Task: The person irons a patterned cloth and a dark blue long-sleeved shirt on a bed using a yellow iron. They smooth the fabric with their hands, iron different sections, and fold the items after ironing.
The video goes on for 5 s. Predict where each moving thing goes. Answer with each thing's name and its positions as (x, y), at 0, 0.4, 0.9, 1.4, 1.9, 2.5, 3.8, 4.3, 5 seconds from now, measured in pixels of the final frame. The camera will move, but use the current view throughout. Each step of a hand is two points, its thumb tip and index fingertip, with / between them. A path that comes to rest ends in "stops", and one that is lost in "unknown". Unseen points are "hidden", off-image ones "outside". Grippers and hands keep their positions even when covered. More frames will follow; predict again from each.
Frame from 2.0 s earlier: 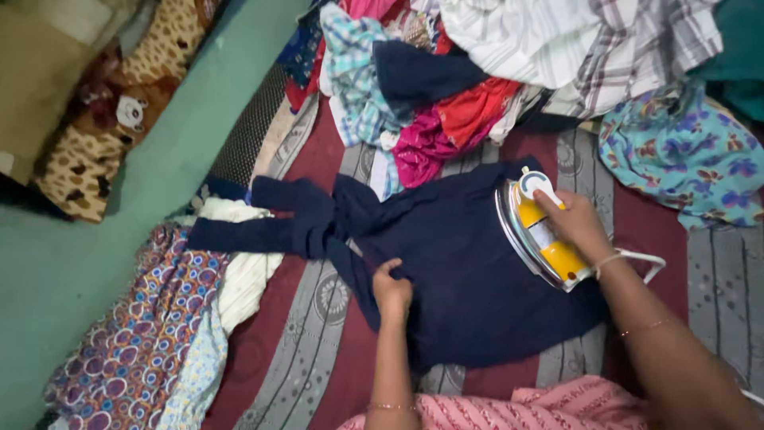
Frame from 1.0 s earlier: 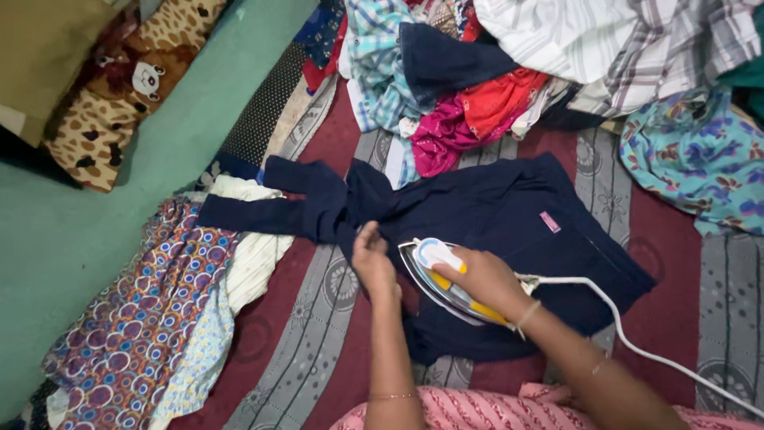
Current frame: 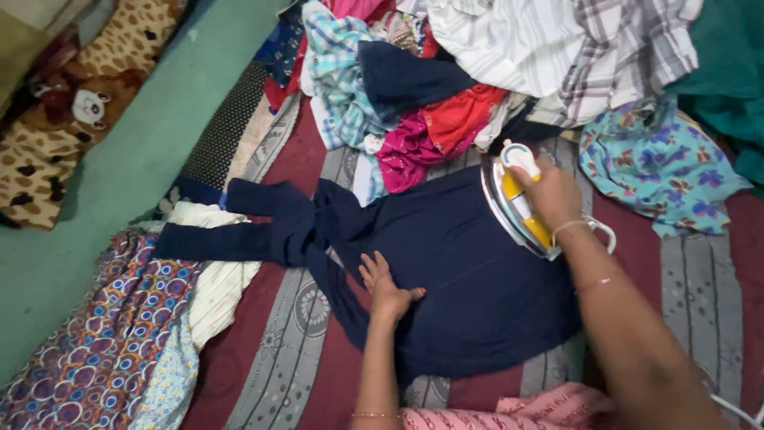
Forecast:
yellow and white iron: (523, 205) (508, 313) (552, 329) (626, 272) (632, 229) (641, 250) outside stops
dark blue garment (leggings): (442, 269) (442, 269) (442, 269) (442, 269) (442, 269) (442, 269) (519, 204) (522, 227) (467, 162)
left hand: (423, 293)/(372, 252) (383, 259)/(369, 250) (424, 282)/(404, 255) (443, 311)/(407, 258) (442, 337)/(405, 262) (566, 332)/(544, 277) (507, 308)/(519, 281) (601, 182)/(600, 219) unknown
right hand: (511, 171)/(529, 171) (497, 290)/(497, 282) (536, 321)/(547, 299) (630, 239)/(639, 246) (636, 248)/(638, 244) (630, 269)/(632, 258) outside (700, 252)/(714, 181) (573, 262)/(615, 183)

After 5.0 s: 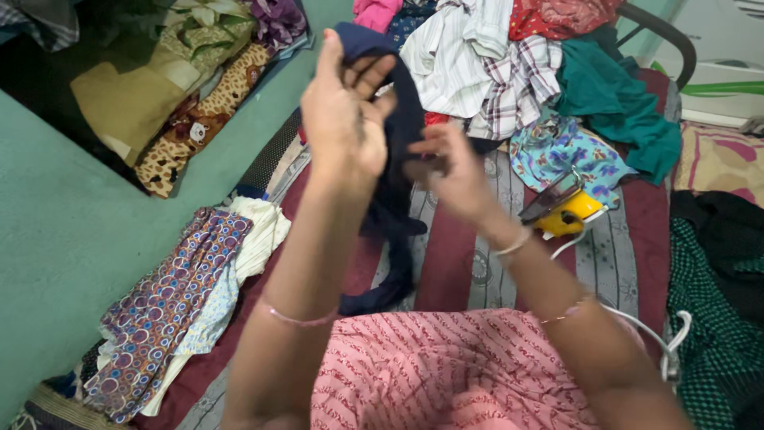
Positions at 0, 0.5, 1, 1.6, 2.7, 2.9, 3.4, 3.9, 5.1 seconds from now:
dark blue garment (leggings): (394, 155) (373, 135) (343, 212) (329, 235) (306, 248) (316, 241) (323, 257) (323, 291) (314, 294)
left hand: (321, 32)/(352, 42) (260, 100)/(291, 93) (266, 169)/(290, 157) (226, 192)/(248, 182) (325, 253)/(318, 254) (316, 261)/(308, 263) (336, 289)/(326, 289) (395, 291)/(388, 262) (420, 254)/(414, 251)
right hand: (418, 171)/(432, 137) (497, 101)/(499, 89) (512, 235)/(507, 232) (397, 210)/(404, 190) (356, 210)/(347, 214) (383, 168)/(372, 165) (480, 202)/(490, 184) (460, 286)/(459, 264) (452, 276)/(460, 265)

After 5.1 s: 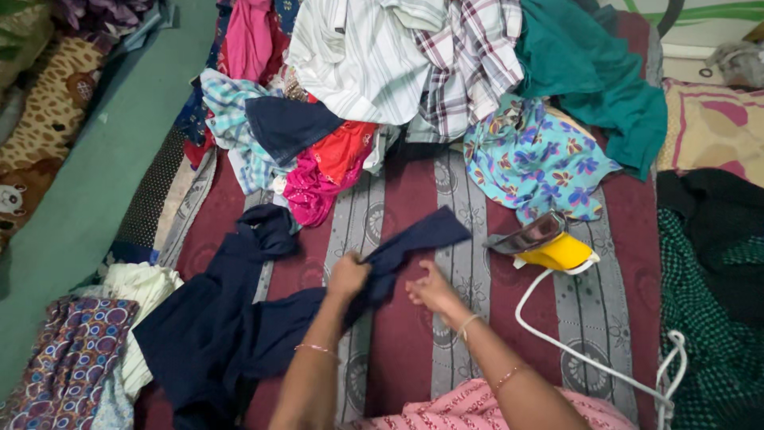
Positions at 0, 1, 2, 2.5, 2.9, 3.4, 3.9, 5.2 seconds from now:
yellow and white iron: (547, 246) (547, 246) (547, 246) (547, 246) (547, 246) (470, 234) (421, 234) (470, 251)
dark blue garment (leggings): (251, 328) (246, 338) (246, 338) (249, 338) (248, 340) (229, 335) (234, 341) (242, 345)
left hand: (368, 266)/(361, 260) (375, 239)/(362, 227) (376, 254)/(363, 234) (342, 321)/(329, 302) (354, 319)/(348, 295) (334, 316)/(322, 297) (333, 318)/(319, 315) (337, 311)/(329, 298)
right hand: (409, 285)/(418, 266) (425, 256)/(439, 242) (421, 276)/(437, 240) (427, 277)/(415, 254) (606, 257)/(609, 236) (483, 213)/(489, 217) (434, 206)/(443, 216) (473, 214)/(501, 219)

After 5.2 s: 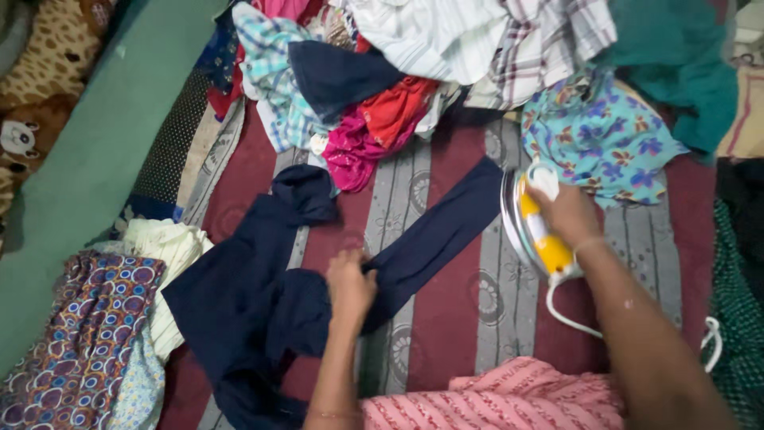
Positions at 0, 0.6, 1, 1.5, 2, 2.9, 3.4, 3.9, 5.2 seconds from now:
yellow and white iron: (537, 225) (655, 236) (718, 237) (511, 257) (424, 252) (498, 233) (514, 301) (571, 260) (642, 231)
dark blue garment (leggings): (275, 299) (292, 283) (301, 307) (285, 297) stops
left hand: (372, 274)/(365, 260) (472, 221)/(466, 214) (548, 228)/(549, 217) (365, 294)/(361, 269) (353, 314)/(332, 263) (367, 299)/(349, 248) (386, 309)/(363, 250) (433, 301)/(413, 242) (420, 283)/(417, 252)
right hand: (528, 188)/(554, 196) (634, 204)/(630, 221) (684, 199)/(686, 219) (482, 218)/(491, 227) (408, 226)/(419, 234) (503, 195)/(528, 203) (502, 257)/(513, 262) (554, 225)/(553, 232) (613, 207)/(657, 196)

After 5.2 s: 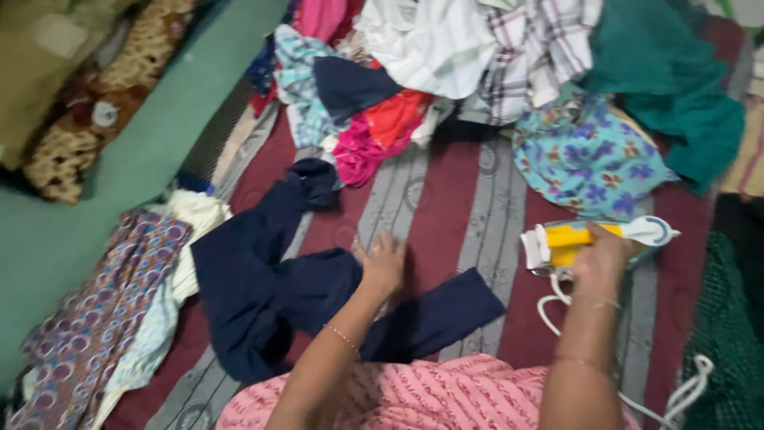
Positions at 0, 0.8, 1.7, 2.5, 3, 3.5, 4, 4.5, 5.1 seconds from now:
yellow and white iron: (591, 244) (505, 216) (505, 216) (505, 216) (505, 216) (505, 216) (505, 216) (505, 216) (466, 227)
left hand: (398, 283)/(399, 255) (327, 258)/(319, 248) (340, 261)/(340, 252) (345, 260)/(347, 250) (333, 289)/(342, 279) (317, 259)/(309, 237) (334, 254)/(344, 250) (356, 288)/(358, 273) (344, 266)/(336, 232)
right hand: (586, 226)/(633, 219) (342, 210)/(341, 192) (447, 265)/(454, 240) (425, 234)/(433, 209) (456, 228)/(480, 202) (470, 226)/(476, 213) (503, 191)/(520, 179) (544, 206)/(573, 190) (554, 213)/(553, 222)

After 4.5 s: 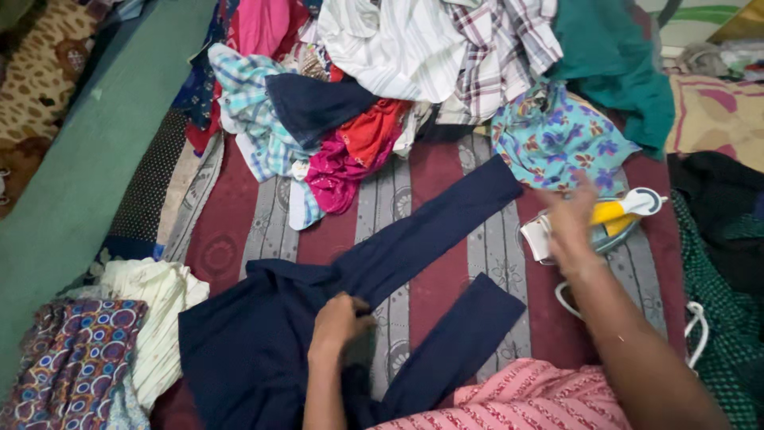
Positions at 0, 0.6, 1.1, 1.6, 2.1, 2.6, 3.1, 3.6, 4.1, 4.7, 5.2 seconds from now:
yellow and white iron: (603, 222) (529, 242) (353, 246) (471, 192) (548, 246) (702, 211) outside (592, 242) (443, 237) (345, 277) (301, 307)
dark blue garment (leggings): (286, 328) (287, 337) (287, 337) (287, 337) (287, 337) (293, 322) (338, 303) (305, 322) stops
left hand: (367, 322)/(364, 304) (346, 301)/(330, 264) (362, 309)/(330, 267) (364, 313)/(336, 268) (386, 304)/(366, 266) (423, 246)/(415, 243) (561, 196)/(553, 176) (373, 317)/(365, 290) (348, 321)/(314, 285) (319, 324)/(283, 291) (290, 292)/(250, 278)
right hand: (540, 197)/(563, 178) (555, 203)/(556, 212) (369, 228)/(385, 222) (487, 167)/(507, 170) (523, 212)/(531, 214) (580, 196)/(577, 203) (715, 186)/(709, 198) (508, 214)/(510, 221) (430, 199)/(437, 218) (361, 236)/(373, 252) (302, 287)/(316, 273)

